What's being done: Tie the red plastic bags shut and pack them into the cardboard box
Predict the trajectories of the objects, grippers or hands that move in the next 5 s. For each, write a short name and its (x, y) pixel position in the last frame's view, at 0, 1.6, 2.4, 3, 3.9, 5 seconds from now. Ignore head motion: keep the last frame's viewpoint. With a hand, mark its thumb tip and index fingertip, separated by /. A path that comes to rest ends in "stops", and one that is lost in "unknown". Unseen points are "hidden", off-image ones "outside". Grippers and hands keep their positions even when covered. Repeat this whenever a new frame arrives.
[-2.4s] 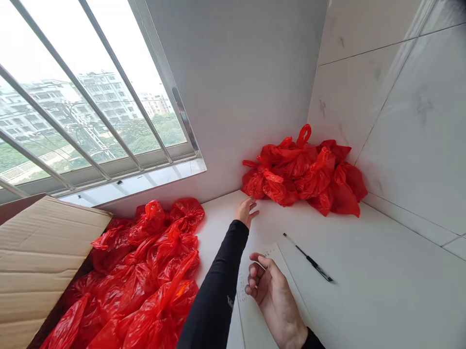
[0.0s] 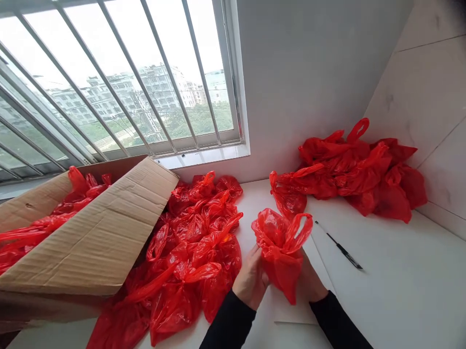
knotted red plastic bag: (280, 254) (262, 261) (262, 260) (276, 273) (259, 264) (260, 264)
left hand: (268, 243)/(274, 242) (248, 254)/(246, 246) (244, 254)/(241, 243) (257, 267)/(255, 250) (246, 255)/(244, 239) (249, 256)/(244, 238)

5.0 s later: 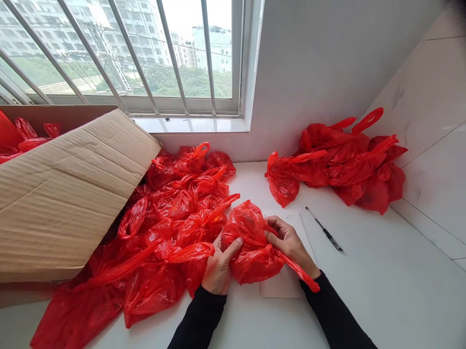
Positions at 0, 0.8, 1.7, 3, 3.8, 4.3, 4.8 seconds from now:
knotted red plastic bag: (250, 245) (251, 245) (252, 243) (244, 231) (245, 237) (277, 227) (212, 165)
left hand: (242, 237)/(235, 219) (239, 234)/(240, 225) (248, 244)/(248, 233) (247, 252)/(234, 224) (238, 238)/(236, 225) (272, 220)/(268, 218) (209, 154)/(205, 152)
right hand: (264, 231)/(261, 227) (265, 229)/(260, 222) (269, 223)/(266, 221) (262, 233)/(255, 217) (266, 233)/(264, 237) unknown

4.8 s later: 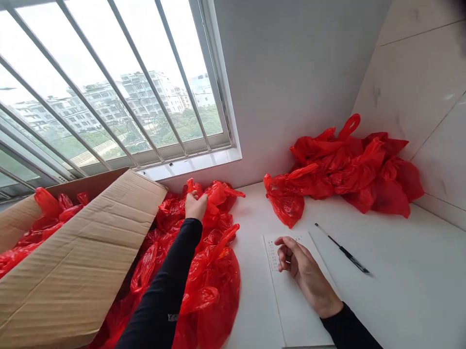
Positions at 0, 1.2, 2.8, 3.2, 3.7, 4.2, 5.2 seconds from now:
knotted red plastic bag: (286, 203) (286, 203) (266, 281) (264, 284) (265, 286) (269, 285) (265, 283)
left hand: (210, 190)/(207, 188) (274, 198)/(269, 203) (256, 272)/(260, 260) (261, 281)/(259, 264) (259, 277)/(258, 261) (263, 278)/(257, 260) (263, 281)/(254, 254)
right hand: (286, 237)/(276, 245) (282, 232)/(273, 243) (275, 249)/(274, 258) (272, 255)/(268, 254) (274, 252)/(267, 250) (280, 251)/(273, 256) (272, 255)/(268, 253)

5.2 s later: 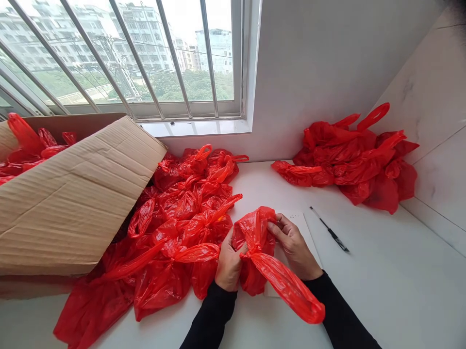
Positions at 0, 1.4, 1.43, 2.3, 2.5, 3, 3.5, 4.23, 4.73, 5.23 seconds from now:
knotted red plastic bag: (256, 247) (259, 239) (260, 239) (268, 238) (268, 238) (273, 238) (263, 228) (262, 231) (263, 242) (210, 215)
left hand: (258, 243)/(249, 222) (243, 232)/(241, 226) (243, 231)/(242, 226) (260, 243)/(257, 227) (256, 238)/(255, 227) (272, 262)/(264, 225) (255, 239)/(251, 224) (257, 245)/(253, 226) (263, 253)/(254, 233) unknown
right hand: (270, 223)/(265, 222) (269, 223)/(262, 223) (269, 223)/(263, 223) (283, 220)/(277, 221) (286, 217)/(273, 217) (286, 219)/(279, 220) (275, 220)/(269, 211) (275, 221)/(266, 220) unknown

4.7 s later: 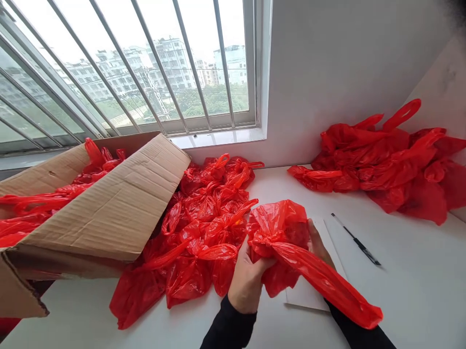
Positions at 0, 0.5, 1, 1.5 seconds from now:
knotted red plastic bag: (279, 242) (229, 215) (199, 199) (193, 199)

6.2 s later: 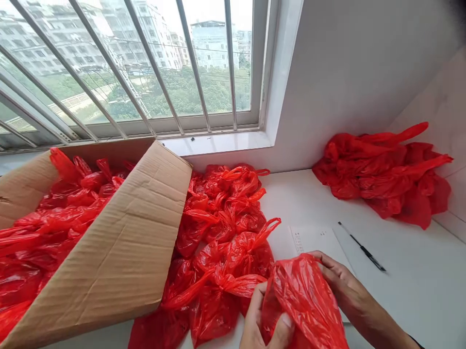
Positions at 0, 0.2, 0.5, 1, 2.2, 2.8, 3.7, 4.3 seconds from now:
knotted red plastic bag: (299, 301) (250, 270) (212, 227) (203, 204) (257, 204) (261, 212) (262, 203) (253, 200)
right hand: (313, 263)/(299, 263) (316, 255)/(296, 257) (312, 257)/(295, 262) (287, 245)/(275, 251) (275, 180)/(261, 180) (274, 187)/(266, 180) (276, 182)/(271, 182) (272, 185)/(262, 181)

